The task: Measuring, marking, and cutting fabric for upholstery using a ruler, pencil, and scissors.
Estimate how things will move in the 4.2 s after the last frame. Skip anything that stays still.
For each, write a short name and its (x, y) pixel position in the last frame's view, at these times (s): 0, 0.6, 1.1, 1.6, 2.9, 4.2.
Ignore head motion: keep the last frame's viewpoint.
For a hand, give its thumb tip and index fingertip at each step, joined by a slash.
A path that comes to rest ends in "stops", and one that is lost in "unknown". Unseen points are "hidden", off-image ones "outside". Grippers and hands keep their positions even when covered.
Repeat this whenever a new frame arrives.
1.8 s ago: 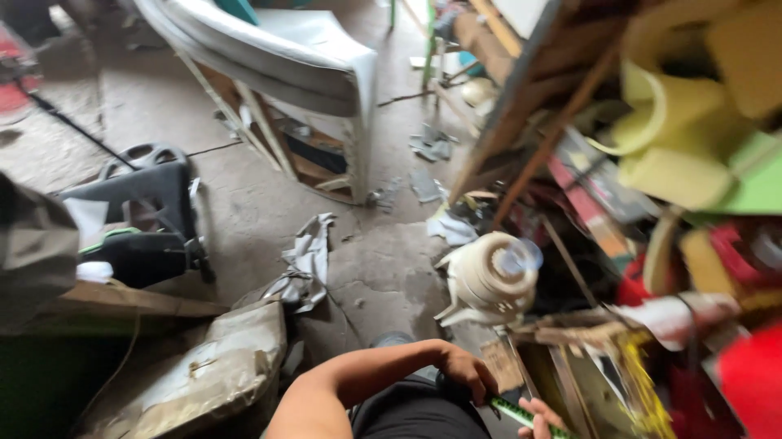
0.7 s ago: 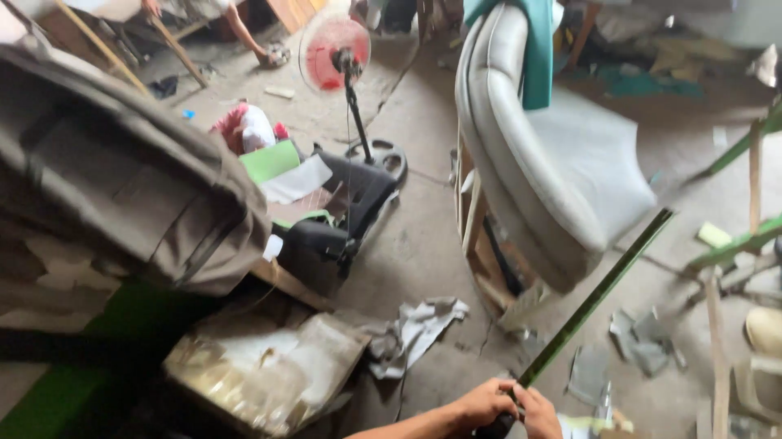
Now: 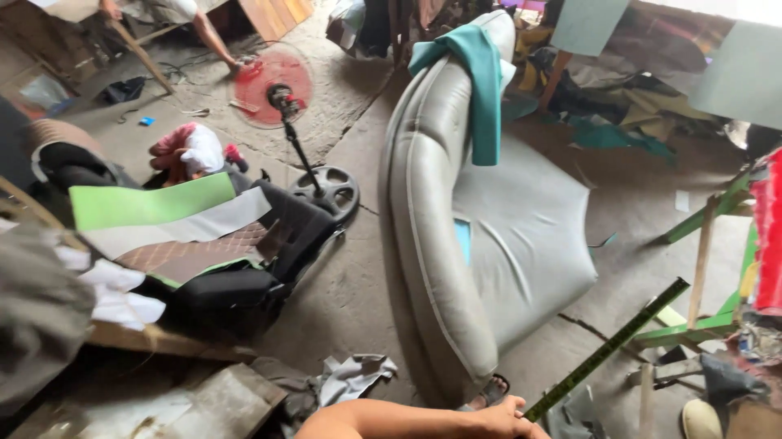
black tape measure with green blade: (528, 429) (589, 392) (672, 334) (721, 224) (716, 57) outside
left hand: (530, 429)/(521, 402) (592, 361)/(570, 344) (688, 304)/(650, 293) (745, 192)/(709, 193) (717, 35)/(688, 51) outside

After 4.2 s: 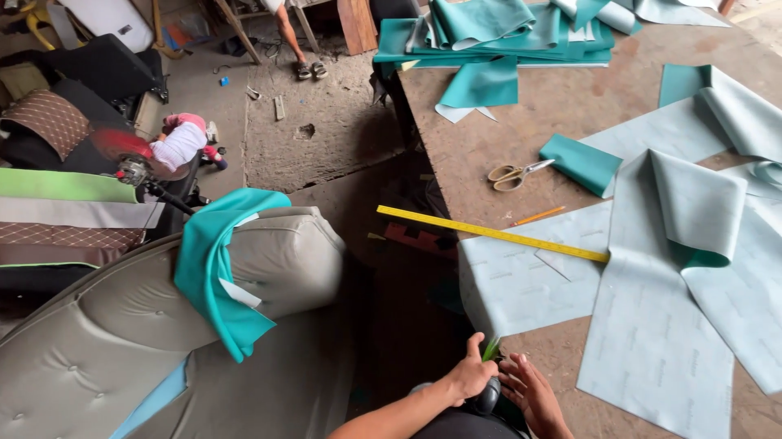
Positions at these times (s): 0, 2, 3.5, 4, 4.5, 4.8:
black tape measure with green blade: (486, 394) hidden hidden (493, 388) outside outside
yellow pencil: (538, 216) (452, 82) (452, 125) (488, 115) (707, 317) outside
small rectangular teal fabric piece with grey backing: (481, 83) (481, 75) (483, 143) (502, 128) (662, 356) outside
left hand: (494, 366)/(479, 335) (453, 106)/(446, 88) (461, 136)/(437, 129) (483, 137)/(477, 131) (687, 343)/(728, 340) (774, 395)/outside

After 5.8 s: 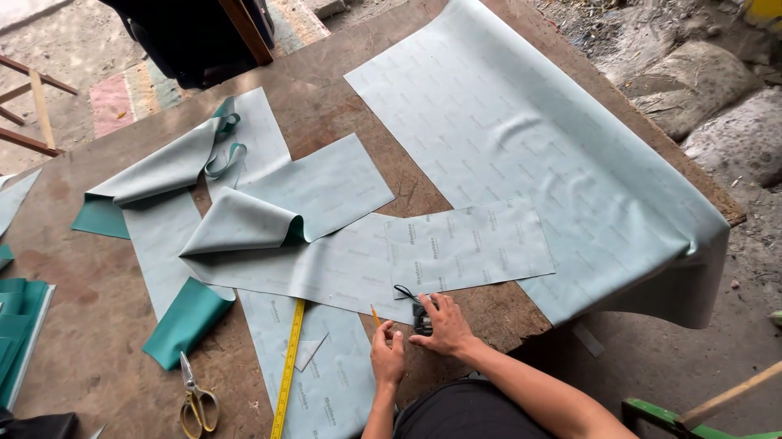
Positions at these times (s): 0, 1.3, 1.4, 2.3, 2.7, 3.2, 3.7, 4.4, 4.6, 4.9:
black tape measure with green blade: (423, 317) (438, 287) stops
yellow pencil: (378, 320) (402, 220) (401, 218) (433, 208) stops
small rectangular teal fabric piece with grey backing: (470, 246) (445, 206) (446, 205) (455, 208) stops
left hand: (397, 332)/(392, 322) (414, 224)/(406, 213) (413, 220)/(405, 210) (442, 198)/(440, 187) (440, 205)/(445, 205) stops
right hand: (409, 339)/(419, 294) (485, 202)/(488, 178) (486, 201)/(489, 179) (488, 204)/(493, 181) stops

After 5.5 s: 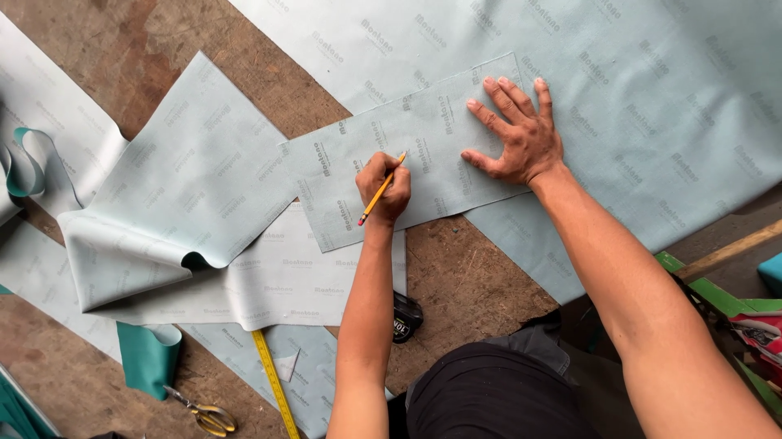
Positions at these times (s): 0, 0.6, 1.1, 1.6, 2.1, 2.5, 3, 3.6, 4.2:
yellow pencil: (382, 188) (386, 188) (373, 190) (376, 209) (383, 203) (383, 204) (391, 201) (382, 206) (388, 201)
left hand: (395, 170)/(395, 173) (398, 170)/(398, 173) (389, 170)/(389, 174) (392, 188)/(392, 189) (394, 181)/(396, 183) (395, 182)/(397, 185) (406, 180)/(408, 180) (394, 185)/(394, 187) (393, 173)/(390, 168)

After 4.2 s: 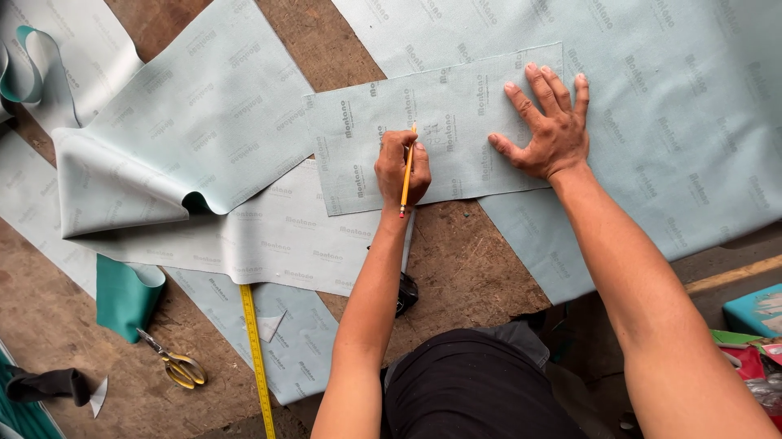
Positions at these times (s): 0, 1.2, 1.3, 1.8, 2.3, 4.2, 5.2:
yellow pencil: (407, 173) (405, 170) (404, 169) (404, 161) (421, 147) (257, 368) outside
small rectangular teal fabric piece with grey backing: (440, 128) (441, 127) (440, 126) (441, 128) (444, 123) (123, 394) (123, 394)
long yellow ruler: (258, 362) (258, 362) (258, 362) (258, 362) (258, 362) (239, 380) (155, 388)
left hand: (417, 146)/(416, 140) (418, 151)/(420, 152) (418, 153)/(421, 153) (416, 132)/(415, 127) (439, 133)/(418, 113) (259, 360)/(243, 368) (161, 432)/outside
right hand: (488, 136)/(506, 87) (490, 134)/(508, 85) (490, 134)/(508, 85) (490, 133)/(508, 83) (497, 134)/(518, 78) outside (156, 284)/(205, 237)

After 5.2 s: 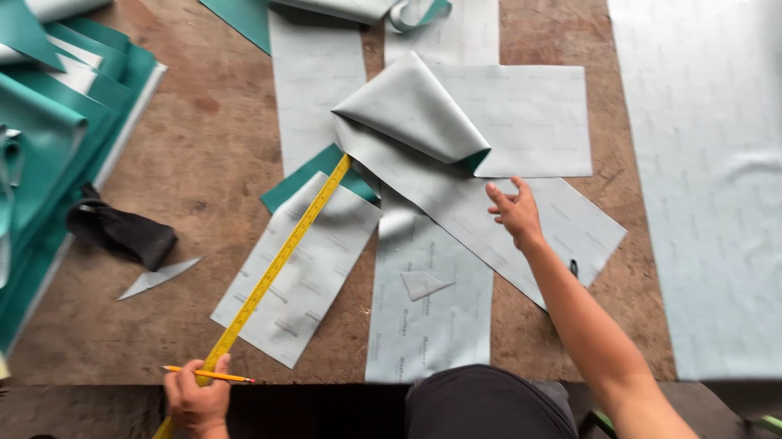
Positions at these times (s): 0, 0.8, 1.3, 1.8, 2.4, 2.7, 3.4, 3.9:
yellow pencil: (208, 373) (230, 343) (229, 338) (234, 340) (236, 340) (229, 337) (314, 302) (319, 281)
long yellow ruler: (254, 299) (231, 252) (230, 255) (246, 254) (231, 260) (221, 279) (332, 269) (347, 248)
large folded grey-backed teal fabric piece: (464, 152) (515, 27) (485, 84) (505, 57) stops
long L-shaped grey-backed teal fabric piece: (315, 55) (315, 55) (315, 55) (310, 72) (394, 106) (496, 170) (536, 225) (530, 222)
left hand: (226, 353)/(202, 363) (222, 329)/(220, 339) (218, 324)/(219, 334) (251, 315)/(224, 336) (237, 313)/(224, 336) (231, 314)/(220, 335) (330, 289)/(313, 279) (334, 268)/(323, 255)
right hand: (489, 183)/(514, 177) outside (444, 84)/(452, 43) (331, 217)/(335, 182) (500, 225)/(483, 219) (686, 341)/(669, 321) (704, 403)/(682, 381) (717, 401)/(700, 380)

